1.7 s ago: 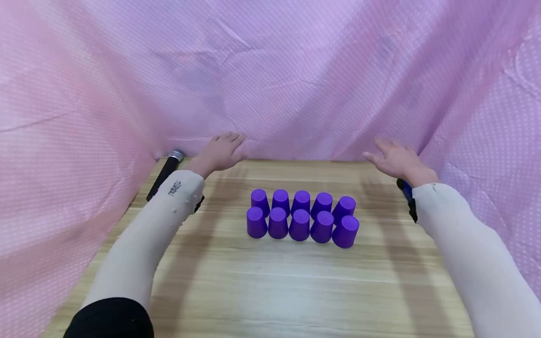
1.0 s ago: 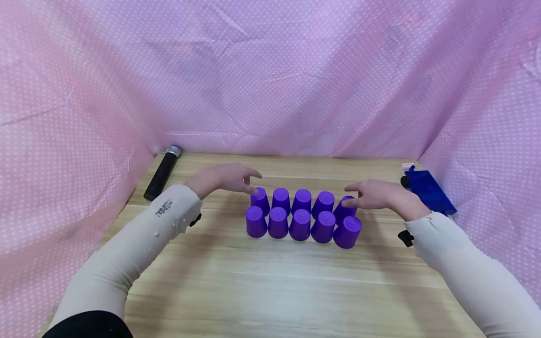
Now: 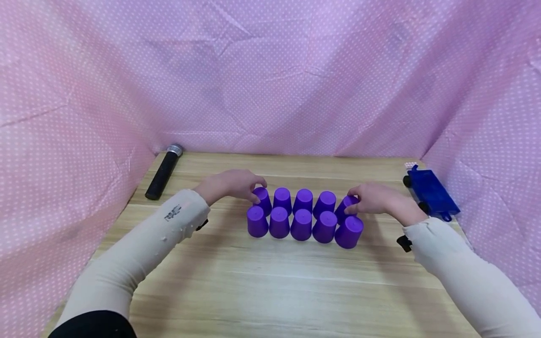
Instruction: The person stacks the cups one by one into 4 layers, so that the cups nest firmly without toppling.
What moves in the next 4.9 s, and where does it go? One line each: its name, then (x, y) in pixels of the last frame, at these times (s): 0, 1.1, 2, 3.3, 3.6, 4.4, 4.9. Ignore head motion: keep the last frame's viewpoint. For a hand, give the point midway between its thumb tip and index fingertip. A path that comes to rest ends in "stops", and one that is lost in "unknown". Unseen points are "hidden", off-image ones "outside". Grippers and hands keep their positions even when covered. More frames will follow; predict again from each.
purple plastic cup: (262, 200) (276, 169) (303, 175) stops
left hand: (259, 197) (273, 164) (303, 169) (304, 172) (304, 172) (290, 171) (283, 192)

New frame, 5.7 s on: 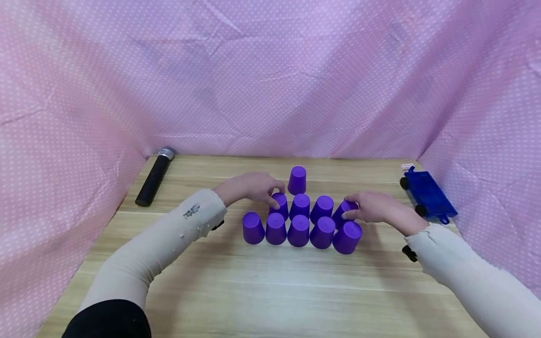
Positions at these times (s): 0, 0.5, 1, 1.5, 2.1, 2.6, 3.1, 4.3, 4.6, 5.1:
purple plastic cup: (344, 213) (345, 213) (345, 213) (349, 205) (333, 183) (324, 184) (319, 183) stops
right hand: (343, 209) (344, 209) (344, 209) (348, 197) (332, 175) (324, 180) (319, 179) (315, 177) stops

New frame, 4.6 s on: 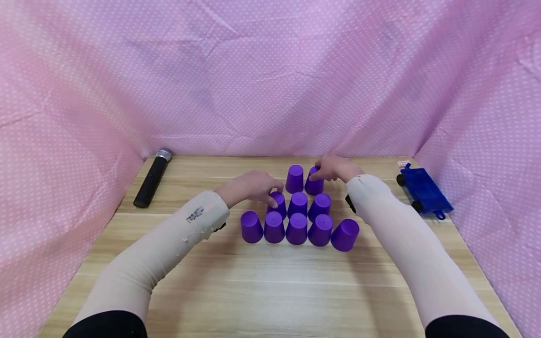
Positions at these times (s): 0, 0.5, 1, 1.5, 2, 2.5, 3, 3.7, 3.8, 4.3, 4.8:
right hand: (312, 177) (312, 173) (313, 173) (312, 174) (313, 172) (322, 180) (323, 202) stops

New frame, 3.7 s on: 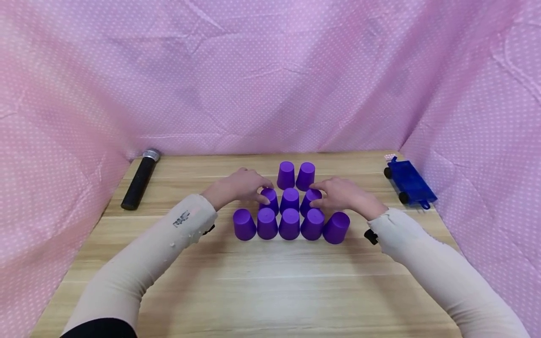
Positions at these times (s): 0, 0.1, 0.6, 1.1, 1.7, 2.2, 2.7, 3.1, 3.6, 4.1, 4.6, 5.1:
purple plastic cup: (269, 201) (268, 200) (268, 200) (270, 200) (265, 191) (262, 177) (263, 175) stops
purple plastic cup: (311, 202) (311, 201) (311, 202) (311, 202) (311, 201) (311, 201) (311, 202) (311, 202) (312, 202) (312, 202) (312, 203) (324, 191)
left hand: (269, 198) (269, 197) (269, 198) (268, 198) (261, 185) (257, 172) (260, 170) (263, 169) stops

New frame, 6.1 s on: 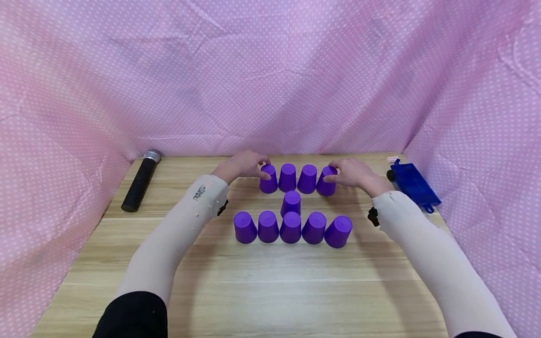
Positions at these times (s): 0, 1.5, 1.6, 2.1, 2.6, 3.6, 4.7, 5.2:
left hand: (267, 173) (285, 177) (288, 184) (295, 197) stops

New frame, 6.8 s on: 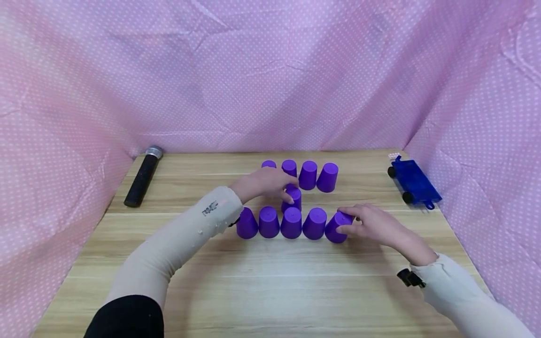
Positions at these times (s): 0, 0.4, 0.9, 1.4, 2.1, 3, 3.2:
purple plastic cup: (292, 199) (292, 198) (277, 166) (274, 155) (277, 154) stops
left hand: (295, 197) (293, 194) (278, 161) (273, 147) (275, 146) stops

